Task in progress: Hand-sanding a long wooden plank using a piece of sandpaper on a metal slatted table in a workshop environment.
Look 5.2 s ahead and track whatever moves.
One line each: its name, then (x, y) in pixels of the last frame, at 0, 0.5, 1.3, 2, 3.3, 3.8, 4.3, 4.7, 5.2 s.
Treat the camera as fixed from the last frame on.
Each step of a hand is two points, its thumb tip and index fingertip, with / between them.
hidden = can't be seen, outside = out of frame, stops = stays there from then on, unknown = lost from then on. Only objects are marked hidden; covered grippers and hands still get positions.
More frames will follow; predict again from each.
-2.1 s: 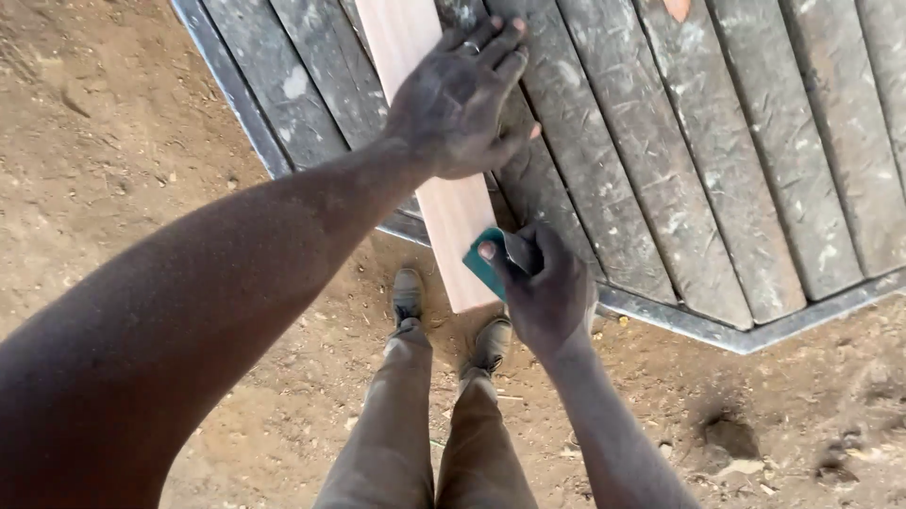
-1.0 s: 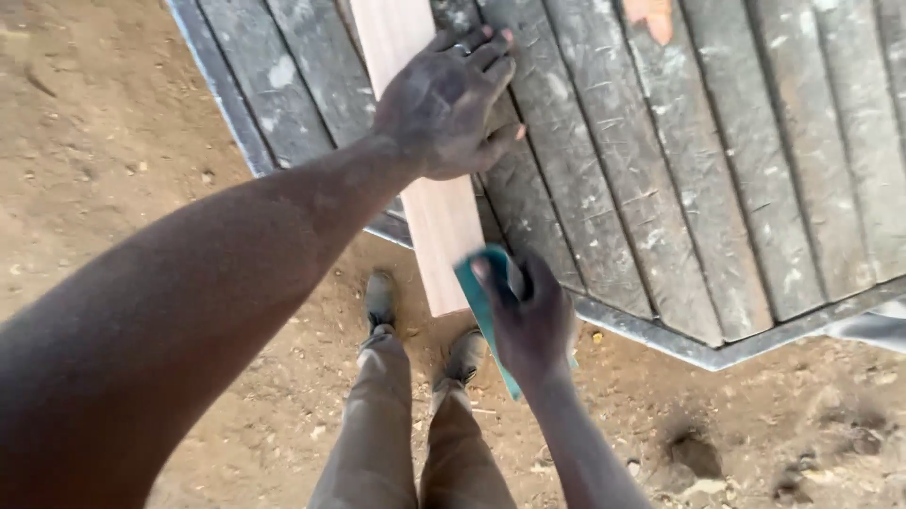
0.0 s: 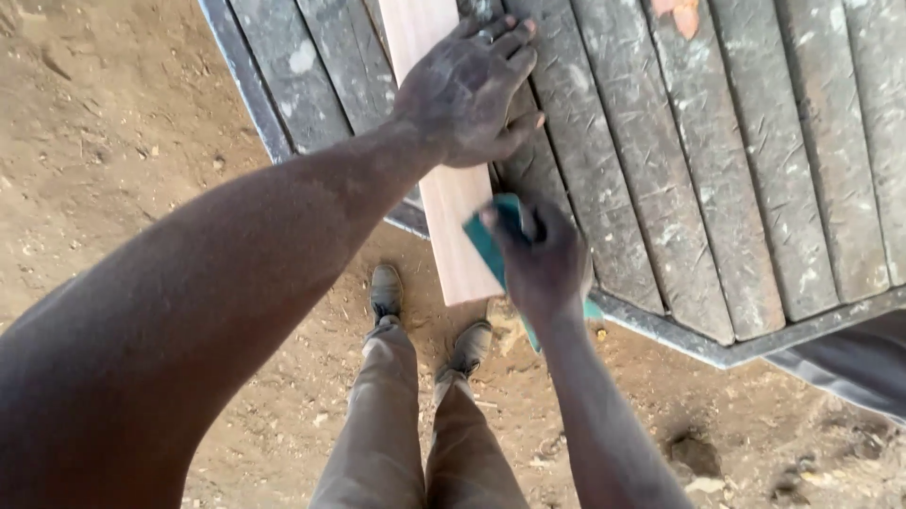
green sandpaper sheet: (490, 249) (514, 409) (571, 494) outside (243, 266) outside outside outside outside
long wooden plank: (444, 141) (440, 126) (505, 17) (505, 17) (505, 17) (505, 17) (505, 17) outside outside
left hand: (542, 123)/(531, 46) (544, 116)/(536, 33) (505, 122)/(418, 90) (564, 448)/(523, 408) (69, 86)/(114, 176) outside outside outside outside
right hand: (486, 227)/(510, 238) (509, 363)/(530, 392) (581, 476)/(591, 486) (643, 501)/(679, 449) (269, 194)/(324, 172) outside outside outside outside

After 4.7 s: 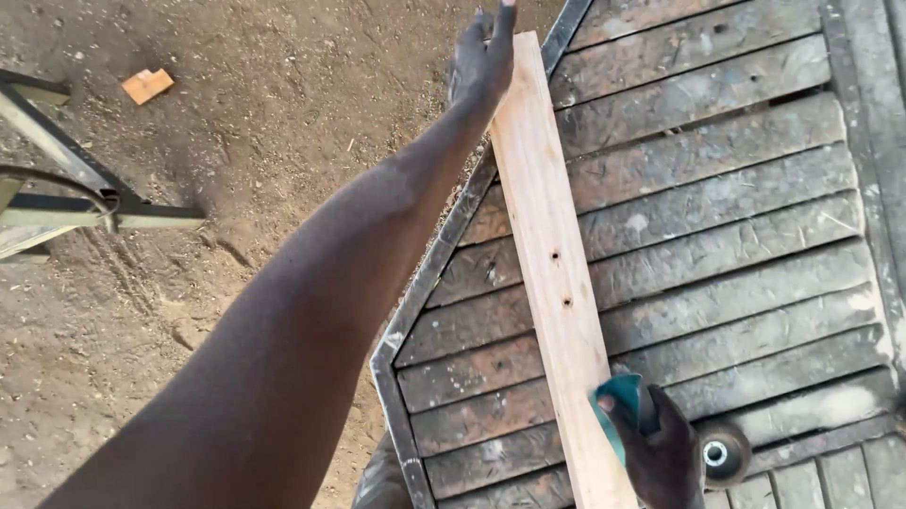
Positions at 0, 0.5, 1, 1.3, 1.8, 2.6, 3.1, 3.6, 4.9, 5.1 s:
green sandpaper sheet: (617, 410) (568, 190) (572, 252) (576, 198) (559, 113) (553, 103) (553, 77) (556, 99) (543, 306) (520, 275)
long wooden plank: (559, 283) (553, 285) (551, 286) (554, 272) (545, 232) (550, 219) (550, 231) (550, 226) (545, 208) (534, 185)
left hand: (505, 4)/(481, 20) (510, 36)/(513, 83) (513, 38)/(512, 83) (516, 34)/(524, 84) (511, 32)/(535, 69) (512, 29)/(536, 64) (507, 32)/(531, 66) (511, 34)/(531, 64) (509, 20)/(529, 71) (512, 17)/(531, 64)
right hand: (605, 399)/(626, 410) (549, 186)/(571, 192) (564, 245)/(582, 245) (558, 163)/(576, 181) (550, 97)/(575, 131) (549, 98)/(563, 121) (535, 73)/(556, 99) (541, 104)/(563, 123) (569, 261)/(568, 291) (562, 224)/(565, 272)

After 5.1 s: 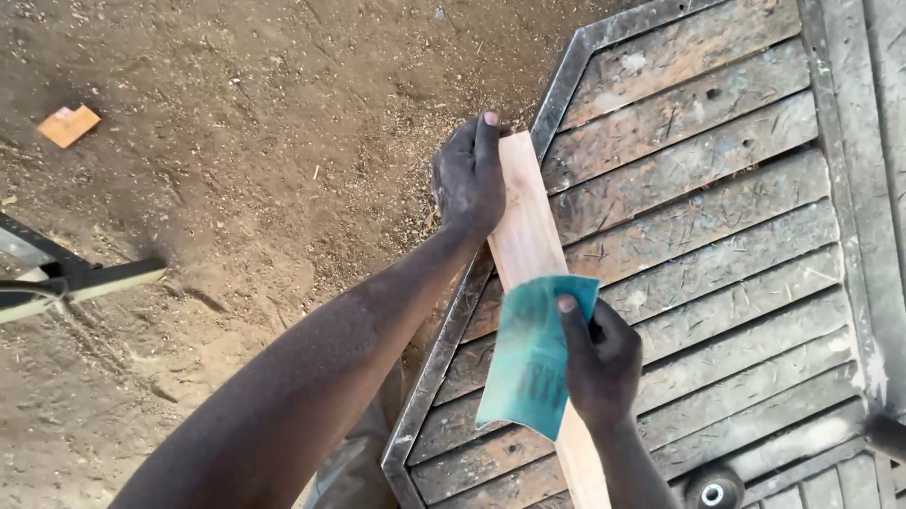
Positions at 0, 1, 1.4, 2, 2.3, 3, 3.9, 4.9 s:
green sandpaper sheet: (532, 356) (531, 393) (541, 374) (526, 265) (510, 233) (553, 329) (579, 434) (560, 423)
long wooden plank: (532, 266) (560, 366) (570, 366) (564, 348) (559, 359) (568, 354) (557, 343) (555, 337)
left hand: (487, 111)/(510, 140) (528, 366)/(509, 338) (562, 330)/(510, 337) (527, 242)/(486, 227) (519, 210)/(490, 204) (541, 270)/(520, 273) (572, 363)/(551, 362) (589, 395)/(571, 375)
right hand: (565, 301)/(574, 346) (611, 370)/(611, 384) (607, 358)/(603, 375) (609, 361)/(603, 378) (613, 364)/(605, 383) (610, 362)/(605, 382) (619, 353)/(606, 371) (623, 358)/(608, 376)

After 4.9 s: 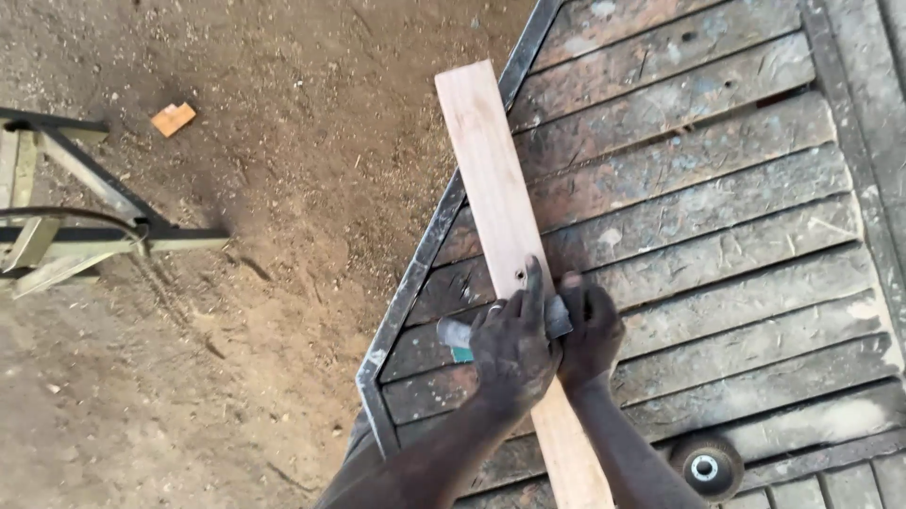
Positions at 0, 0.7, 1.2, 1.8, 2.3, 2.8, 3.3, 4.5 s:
green sandpaper sheet: (498, 331) (517, 345) (502, 364) (523, 360) (531, 389) (523, 397) (535, 438) outside
long wooden plank: (515, 269) (522, 271) (530, 295) (520, 280) (526, 295) (521, 296) (527, 304) (542, 360)
left hand: (528, 307)/(513, 287) (516, 288)/(498, 298) (488, 302)/(471, 312) (518, 286)/(504, 299) (530, 315)/(516, 318) (529, 329)/(518, 326) (542, 364)/(527, 357) (572, 457)/(550, 451)
right hand: (577, 288)/(569, 315) (577, 285)/(570, 313) (577, 281)/(571, 314) (575, 288)/(570, 318) (580, 287)/(573, 319) (582, 293)/(566, 313) (585, 290)/(573, 319) outside

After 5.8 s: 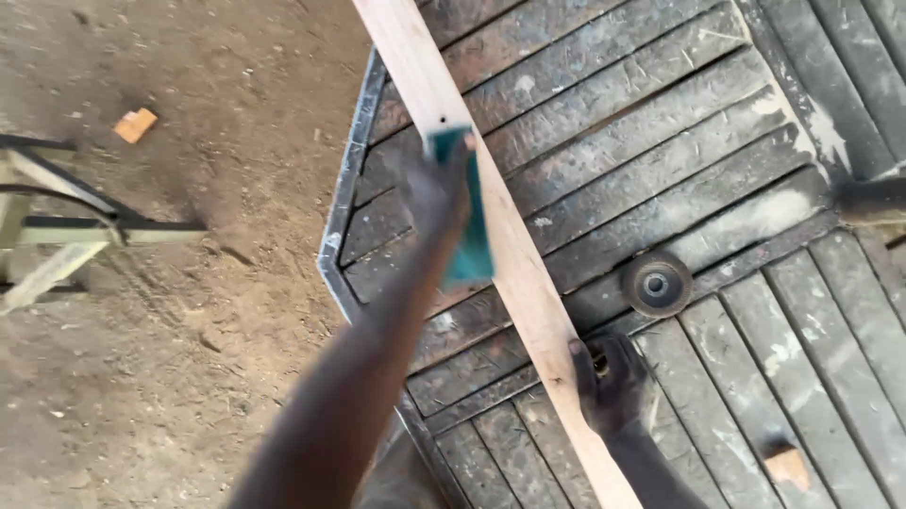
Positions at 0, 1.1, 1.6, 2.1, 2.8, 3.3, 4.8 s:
green sandpaper sheet: (466, 209) (451, 197) (472, 225) (443, 156) (497, 273) (508, 284) (529, 325)
long wooden plank: (514, 257) (517, 276) (517, 274) (506, 258) (532, 293) (540, 318) (511, 267)
left hand: (474, 145)/(413, 157) (462, 144)/(395, 140) (456, 171)/(458, 192) (426, 94)/(414, 112) (482, 214)/(460, 231) (499, 235)/(460, 232) (564, 310)/(523, 293)
right hand: (577, 344)/(588, 359) (576, 341)/(593, 358) (574, 340)/(592, 362) (579, 343)/(593, 356) (592, 341)/(591, 353) (599, 343)/(592, 356) (589, 344)/(594, 353)

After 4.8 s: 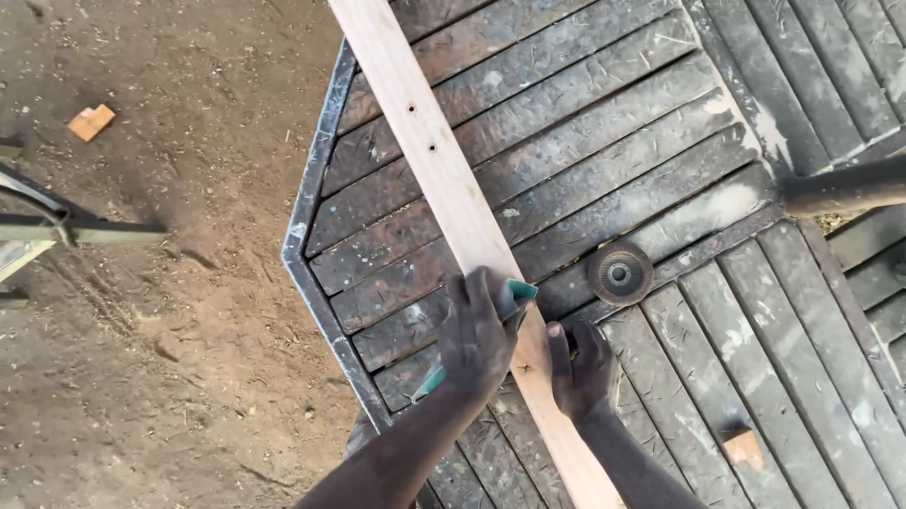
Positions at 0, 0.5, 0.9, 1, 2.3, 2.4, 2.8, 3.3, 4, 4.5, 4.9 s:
green sandpaper sheet: (498, 311) (570, 362) (561, 380) (548, 362) (529, 287) (511, 276) (445, 158) (394, 74) (435, 119) (397, 41) (513, 270)
long wooden plank: (480, 252) (464, 226) (473, 224) (471, 219) (440, 153) (431, 144) (436, 169) (432, 177) (441, 184) (437, 157) (434, 135)
left hand: (532, 295)/(492, 279) (543, 268)/(528, 277) outside outside outside outside outside outside outside/(334, 2) outside outside
right hand: (557, 331)/(563, 342) (580, 337)/(576, 330) (562, 339)/(586, 347) (551, 319)/(574, 333) (512, 216)/(521, 252) (507, 209)/(515, 246) (461, 116)/(474, 155) (410, 32)/(440, 84) (446, 108)/(469, 144) (407, 11)/(422, 55) (513, 264)/(537, 257)

